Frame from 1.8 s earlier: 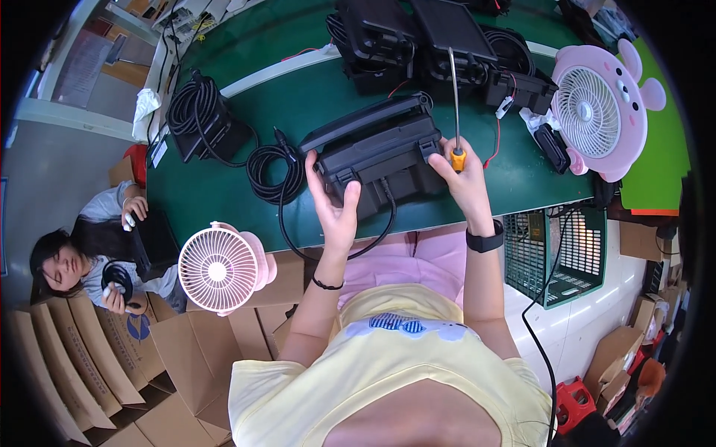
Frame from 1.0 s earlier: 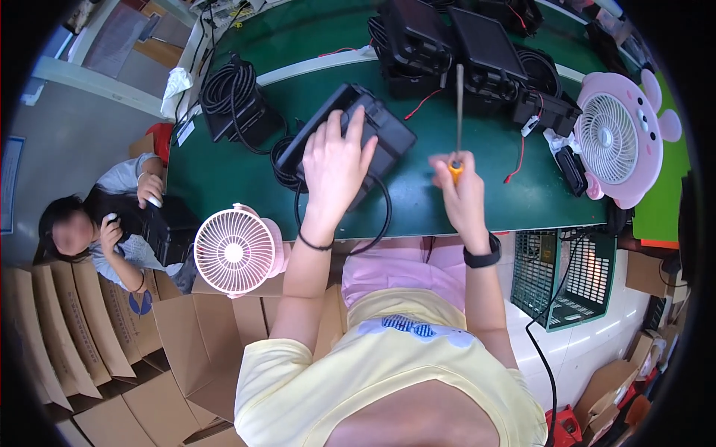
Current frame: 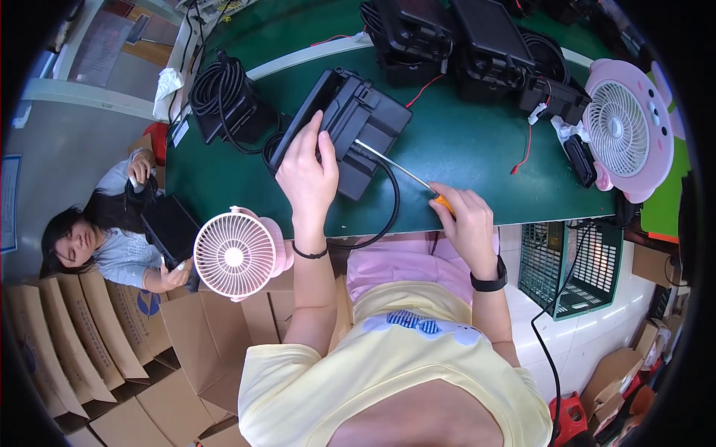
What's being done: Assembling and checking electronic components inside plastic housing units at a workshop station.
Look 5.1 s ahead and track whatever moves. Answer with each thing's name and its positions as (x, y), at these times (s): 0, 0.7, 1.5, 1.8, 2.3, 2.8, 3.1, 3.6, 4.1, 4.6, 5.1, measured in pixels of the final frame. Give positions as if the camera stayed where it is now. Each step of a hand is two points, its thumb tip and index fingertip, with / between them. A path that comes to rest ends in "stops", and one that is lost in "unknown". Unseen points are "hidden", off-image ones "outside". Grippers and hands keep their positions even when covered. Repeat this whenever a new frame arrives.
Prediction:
orange-handled screwdriver: (428, 188) (414, 203) (407, 215) (411, 222) (496, 174) (477, 144) (494, 158) (487, 160) (500, 174) stops
black plastic housing with solar panel: (345, 132) (345, 132) (344, 135) (346, 133) (357, 155) (374, 172) (385, 186) (350, 153) (245, 108) (238, 119) (238, 119)
black plastic housing with solar panel: (412, 36) (412, 36) (412, 36) (412, 36) (412, 36) (412, 36) (412, 36) (412, 36) (412, 36) (412, 36) (395, 48)
left hand: (321, 132)/(320, 113) (316, 132)/(320, 114) (313, 134)/(320, 118) (312, 135)/(321, 123) (311, 172)/(322, 161) (357, 209)/(302, 162) (386, 243)/(322, 182) (365, 195)/(282, 169) (255, 112)/(200, 153) (376, 84)/(375, 65) (390, 101)/(370, 91)
right hand: (435, 203)/(436, 187) (422, 224)/(422, 203) (418, 225)/(409, 214) (421, 218)/(400, 221) (466, 193)/(475, 189) (455, 150)/(463, 149) (461, 166)/(479, 163) (457, 162)/(470, 170) (470, 174)/(478, 179) stops

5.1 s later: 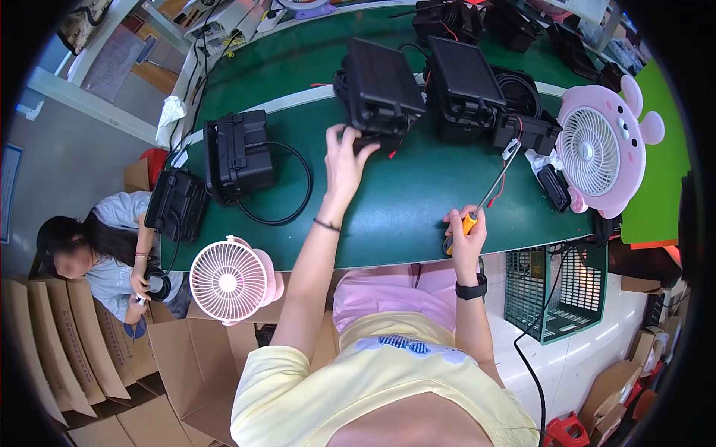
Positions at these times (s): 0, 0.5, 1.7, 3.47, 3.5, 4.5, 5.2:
orange-handled screwdriver: (478, 209) (475, 205) (480, 216) (462, 208) (462, 208) (499, 168) (486, 175)
black plastic housing with solar panel: (380, 95) (378, 179) (399, 179) (388, 193) (388, 192) (391, 196) (385, 194)
coiled black cable: hidden (369, 216) (395, 206) (291, 202) stops
left hand: (375, 144)/(358, 134) (414, 240)/(418, 221) (395, 223)/(390, 199) (367, 202)/(357, 198) (374, 203)/(364, 198) (400, 257)/(428, 233) (413, 243)/(424, 230)
right hand: (453, 210)/(460, 213) (452, 206)/(459, 210) (443, 224)/(463, 217) (431, 232)/(451, 218) (430, 232)/(451, 218) (455, 182)/(479, 180) (445, 188)/(468, 187)

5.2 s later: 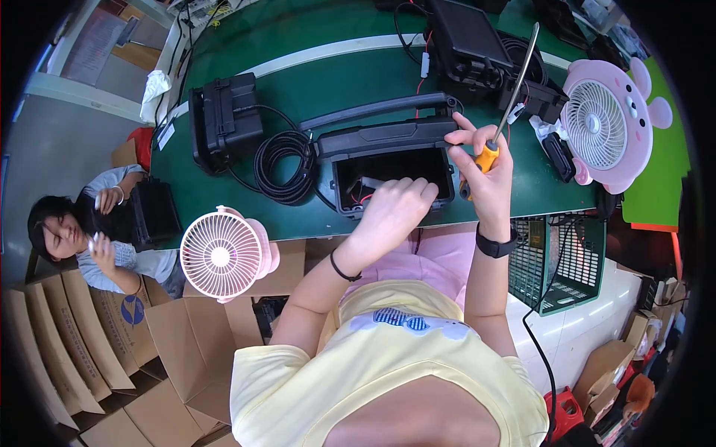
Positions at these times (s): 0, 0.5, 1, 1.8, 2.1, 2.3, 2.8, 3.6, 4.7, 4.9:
orange-handled screwdriver: (496, 137) (498, 139) (499, 137) (476, 158) (473, 154) (472, 152) (475, 167) (456, 136) (458, 125) (438, 148)
black plastic housing with solar panel: (387, 154) (388, 159) (386, 155) (385, 147) (383, 145) (384, 144) (381, 144) (377, 140) (370, 120) (367, 107)
left hand: (415, 208)/(427, 194) (366, 215)/(362, 194) (365, 210)/(351, 200) (373, 183)/(339, 171) (364, 180)/(342, 159) (362, 177)/(346, 155) (363, 179)/(345, 163) (353, 161)/(314, 127) (344, 142)/(301, 124) (367, 121)/(347, 77)
right hand: (452, 150)/(477, 149) (453, 149)/(478, 149) (458, 144)/(478, 147) (434, 176)/(463, 170) (433, 172)/(461, 167) (433, 170)/(461, 165) (429, 181)/(456, 178) (425, 148)/(448, 147) (437, 130)/(448, 132) (439, 164)/(451, 153)

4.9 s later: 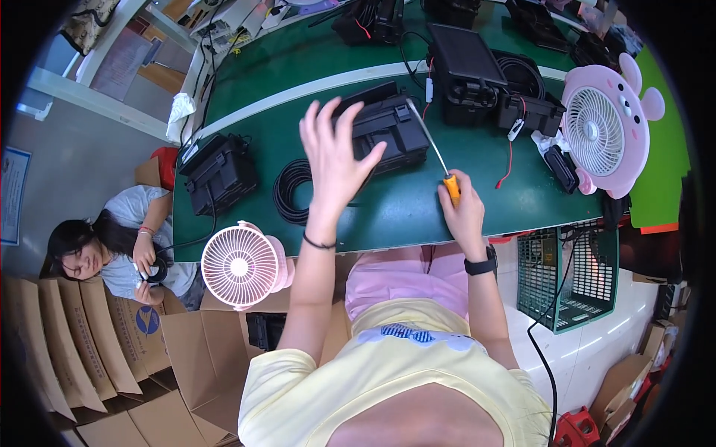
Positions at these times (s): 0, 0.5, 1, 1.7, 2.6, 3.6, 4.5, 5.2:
orange-handled screwdriver: (444, 169) (430, 184) (413, 165) (402, 170) (408, 177) (492, 174) (467, 183) (459, 179)
black plastic housing with solar panel: (375, 132) (365, 114) (366, 113) (367, 115) (368, 114) (395, 174) (240, 120) (244, 118)
black plastic housing with solar panel: (370, 21) (370, 21) (370, 21) (370, 21) (370, 21) (370, 21) (370, 21) (340, 17)
left hand: (376, 145)/(356, 105) (362, 94)/(349, 72) (334, 92)/(329, 83) (329, 98)/(333, 85) (331, 100)/(335, 87) (379, 204)/(385, 208) (284, 118)/(278, 96) (347, 72)/(343, 54)
right hand: (446, 184)/(456, 173) (446, 198)/(446, 179) (423, 184)/(420, 169) (414, 192)/(410, 174) (420, 203)/(406, 185) (464, 185)/(477, 174) (456, 195)/(463, 184) (454, 196)/(461, 184)

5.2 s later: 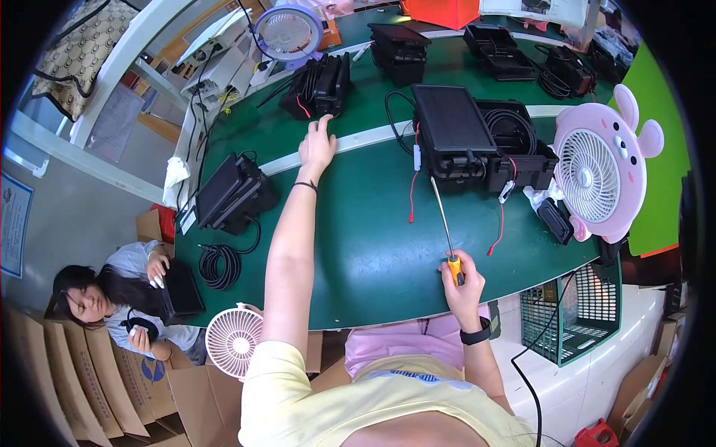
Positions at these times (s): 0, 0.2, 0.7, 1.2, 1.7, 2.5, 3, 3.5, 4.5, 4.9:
orange-handled screwdriver: (450, 249) (448, 251) (455, 248) (474, 247) (473, 255) (459, 226) (454, 262) (454, 260) (468, 214) (435, 193)
black plastic housing with solar panel: (318, 87) (314, 91) (324, 149) (391, 246) (346, 275) (370, 243) (372, 252) (370, 254) (361, 263) (364, 260)
coiled black cable: (308, 83) (306, 85) (318, 134) (396, 247) (367, 253) (375, 261) (358, 293) (296, 284) stops
left hand: (333, 138)/(328, 118) (332, 137)/(327, 116) (356, 173)/(343, 173) (357, 185)/(356, 170) (318, 247)/(314, 251) (378, 310)/(378, 309) (365, 320)/(359, 296) (321, 306)/(318, 293) (382, 300)/(357, 291) (382, 299)/(355, 291)
right hand: (445, 266)/(451, 254) (444, 265)/(450, 254) (447, 263)/(454, 251) (460, 260)/(468, 245) (455, 267)/(461, 254) (441, 246)/(448, 228) (435, 282)/(443, 265) (435, 280)/(443, 261) (450, 226)/(453, 218) (418, 206)/(424, 202)

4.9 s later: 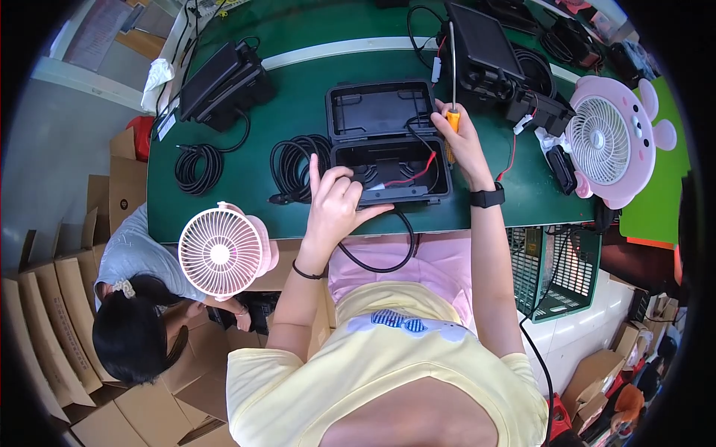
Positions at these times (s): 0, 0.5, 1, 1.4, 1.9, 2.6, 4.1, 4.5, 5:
orange-handled screwdriver: (453, 105) (478, 119) (491, 143) (499, 154) (486, 155) (477, 143) (465, 128) (461, 119) (455, 118)
black plastic housing with solar panel: (387, 144) (389, 144) (394, 145) (395, 146) (382, 137) (386, 129) (384, 119) stops
left hand: (385, 205)/(357, 192) (380, 213)/(362, 196) (407, 211)/(434, 185) (404, 214)/(420, 198) (397, 182)/(354, 165) (380, 153)/(330, 138) (366, 138)/(342, 123) (364, 134)/(343, 128) (348, 123)/(324, 97)
right hand: (434, 114)/(439, 112) (443, 127)/(461, 129) (453, 146)/(470, 147) (461, 151)/(478, 153) (454, 156)/(467, 161) (449, 143)/(460, 152) (436, 134)/(446, 138) (432, 125)/(445, 129) (425, 125)/(447, 132)

